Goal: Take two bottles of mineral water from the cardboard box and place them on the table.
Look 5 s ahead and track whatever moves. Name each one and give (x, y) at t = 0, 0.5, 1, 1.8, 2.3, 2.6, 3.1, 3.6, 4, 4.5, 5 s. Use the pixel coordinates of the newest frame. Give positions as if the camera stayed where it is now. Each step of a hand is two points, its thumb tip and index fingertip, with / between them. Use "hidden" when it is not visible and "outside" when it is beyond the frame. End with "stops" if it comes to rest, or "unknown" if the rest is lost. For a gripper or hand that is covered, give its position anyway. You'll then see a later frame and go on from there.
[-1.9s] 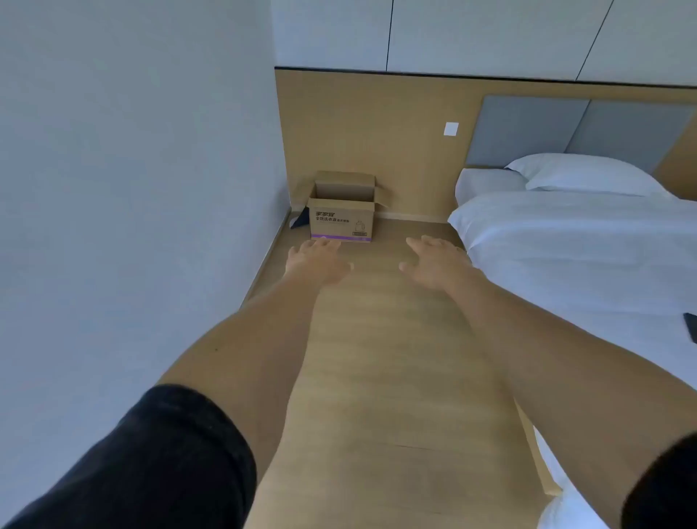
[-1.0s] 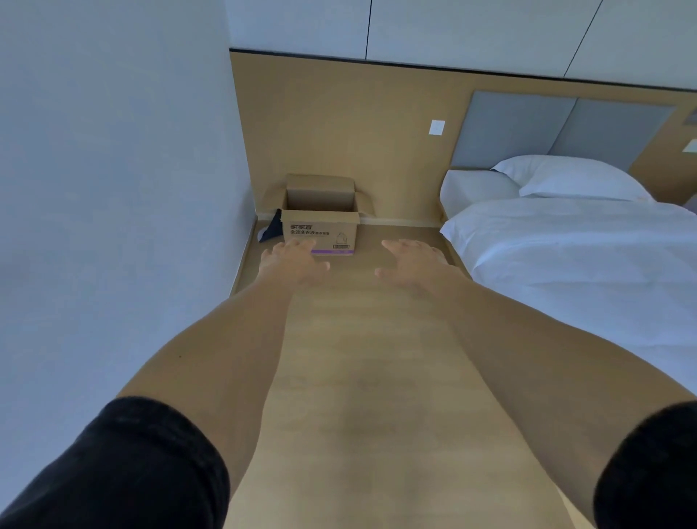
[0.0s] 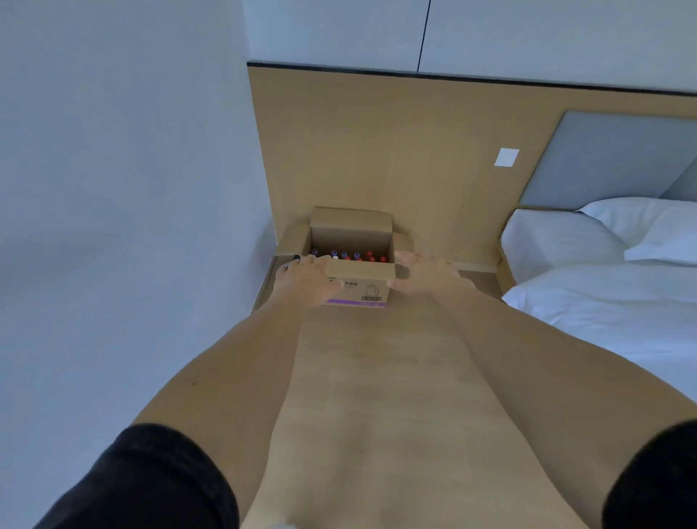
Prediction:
red-capped water bottle: hidden hidden (348, 265) (348, 265) (348, 265) (348, 265) (348, 265) (348, 265) (350, 265) (349, 251) (349, 223)
red-capped water bottle: hidden hidden (359, 266) (359, 266) (359, 266) (359, 266) (359, 266) (359, 266) (359, 267) (360, 253) (361, 223)
left hand: (334, 283)/(328, 267) (342, 214)/(337, 201) (336, 184)/(332, 175) (353, 181)/(347, 177) (353, 200)/(350, 197) (348, 223)/(346, 219) (346, 245)/(344, 240) (348, 266)/(348, 258) (349, 267)/(347, 263) (351, 255)/(348, 250) (351, 212)/(352, 215)
right hand: (389, 280)/(400, 254) (376, 212)/(387, 196) (363, 180)/(373, 171) (370, 180)/(374, 176) (369, 205)/(373, 202) (365, 225)/(369, 222) (361, 248)/(364, 244) (358, 264)/(360, 257) (358, 267)/(360, 264) (360, 255)/(361, 250) (362, 213)/(362, 217)

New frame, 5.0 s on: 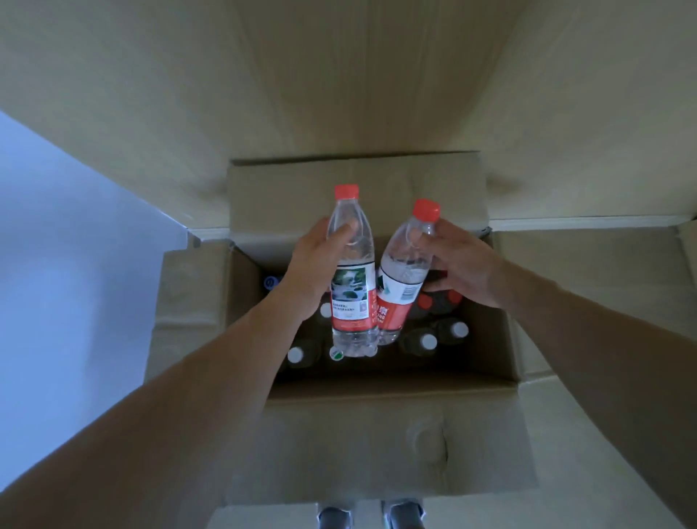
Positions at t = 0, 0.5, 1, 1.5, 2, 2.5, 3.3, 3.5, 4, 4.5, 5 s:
red-capped water bottle: (353, 278) (378, 244) (649, 39) hidden hidden hidden hidden hidden hidden hidden hidden
red-capped water bottle: (402, 275) (463, 232) outside hidden hidden hidden hidden hidden hidden hidden hidden
left hand: (356, 225)/(359, 228) (392, 180)/(374, 198) outside unknown
right hand: (406, 237)/(400, 229) (490, 66)/(426, 152) outside/(646, 4) unknown

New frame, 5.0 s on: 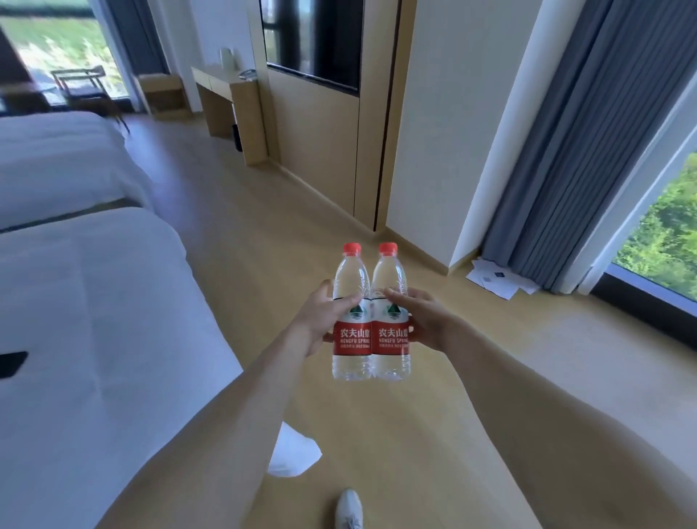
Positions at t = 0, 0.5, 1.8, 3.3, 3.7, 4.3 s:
red-capped water bottle: (352, 315) (322, 209) (247, 119) (196, 85) (183, 74) (175, 67)
red-capped water bottle: (390, 314) (348, 206) (262, 117) (206, 82) (193, 72) (183, 65)
left hand: (364, 295)/(355, 287) (330, 190)/(322, 193) (249, 109)/(245, 112) (197, 77)/(193, 80) (184, 67)/(181, 69) (176, 60)/(171, 61)
right hand: (382, 294)/(379, 302) (341, 190)/(341, 201) (256, 106)/(256, 116) (202, 74)/(204, 80) (189, 65)/(192, 70) (179, 58)/(181, 63)

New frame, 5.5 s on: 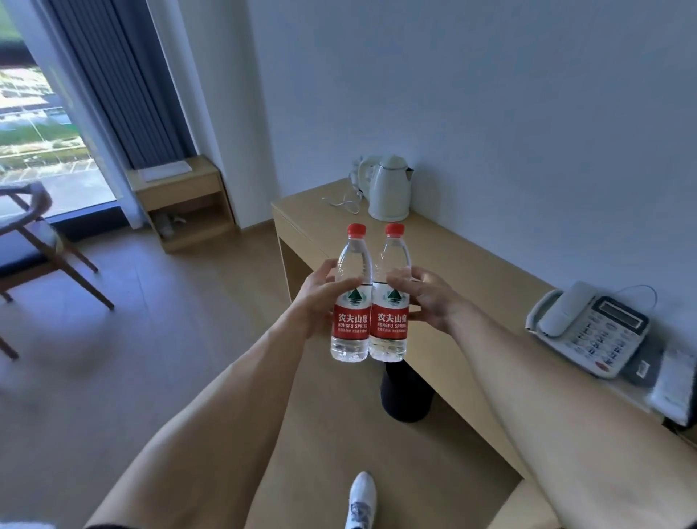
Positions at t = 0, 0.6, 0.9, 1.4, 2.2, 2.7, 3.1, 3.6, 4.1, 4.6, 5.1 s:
red-capped water bottle: (352, 296) (389, 217) (411, 206) (430, 197) (433, 196) (431, 190) stops
red-capped water bottle: (390, 296) (415, 224) (433, 211) (453, 205) (455, 206) (452, 201) (454, 201) (451, 195) stops
left hand: (364, 281)/(351, 266) (397, 207)/(393, 199) (416, 198)/(419, 192) (426, 197)/(434, 183) (429, 196)/(439, 179) (437, 181)/(443, 167) (442, 178)/(447, 165) (441, 177)/(447, 164) (439, 179)/(448, 164) (445, 160)/(448, 153) (464, 156)/(472, 151)
right hand: (384, 279)/(388, 273) (410, 209)/(417, 210) (427, 196)/(440, 200) (444, 202)/(463, 198) (447, 202)/(465, 194) (453, 195)/(466, 184) (454, 195)/(467, 186) (453, 190)/(464, 177) (450, 189)/(465, 179) (467, 181)/(481, 175) (491, 182)/(508, 181)

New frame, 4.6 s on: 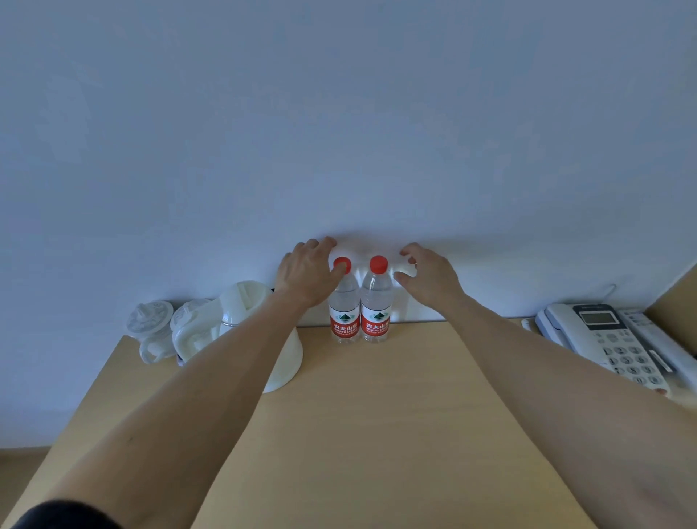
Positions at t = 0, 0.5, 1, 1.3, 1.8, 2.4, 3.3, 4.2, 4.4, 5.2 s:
left hand: (343, 259)/(331, 241) (390, 250)/(381, 230) (629, 347)/(610, 312) outside unknown
right hand: (396, 274)/(402, 253) (464, 274)/(470, 258) outside outside unknown

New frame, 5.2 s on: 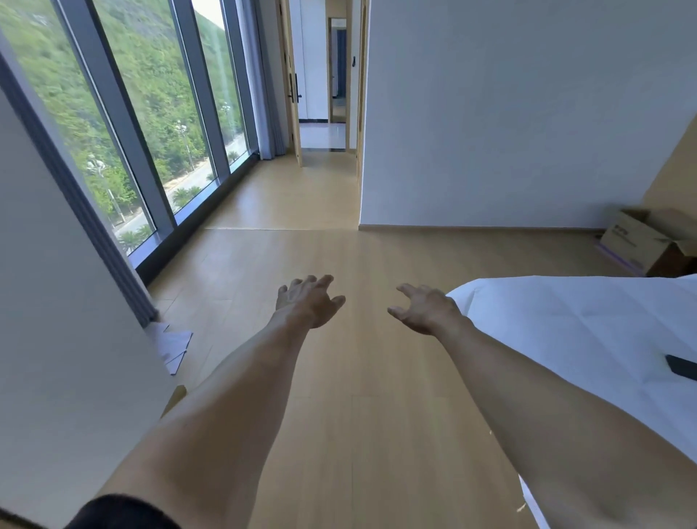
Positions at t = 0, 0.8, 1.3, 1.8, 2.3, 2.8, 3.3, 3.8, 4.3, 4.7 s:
left hand: (341, 294)/(330, 276) (362, 199)/(359, 191) (379, 174)/(375, 169) (396, 162)/(393, 160) (431, 144)/(434, 142) (468, 145)/(472, 142) (511, 140)/(515, 140) (550, 142)/(557, 141) (582, 142)/(587, 142) (613, 145)/(617, 145)
right hand: (389, 306)/(400, 288) (385, 203)/(396, 200) (393, 181)/(401, 179) (410, 167)/(417, 167) (445, 151)/(457, 150) (477, 153)/(489, 153) (519, 151)/(532, 151) (561, 147)/(574, 147) (591, 142)/(603, 144) (623, 146)/(634, 149)

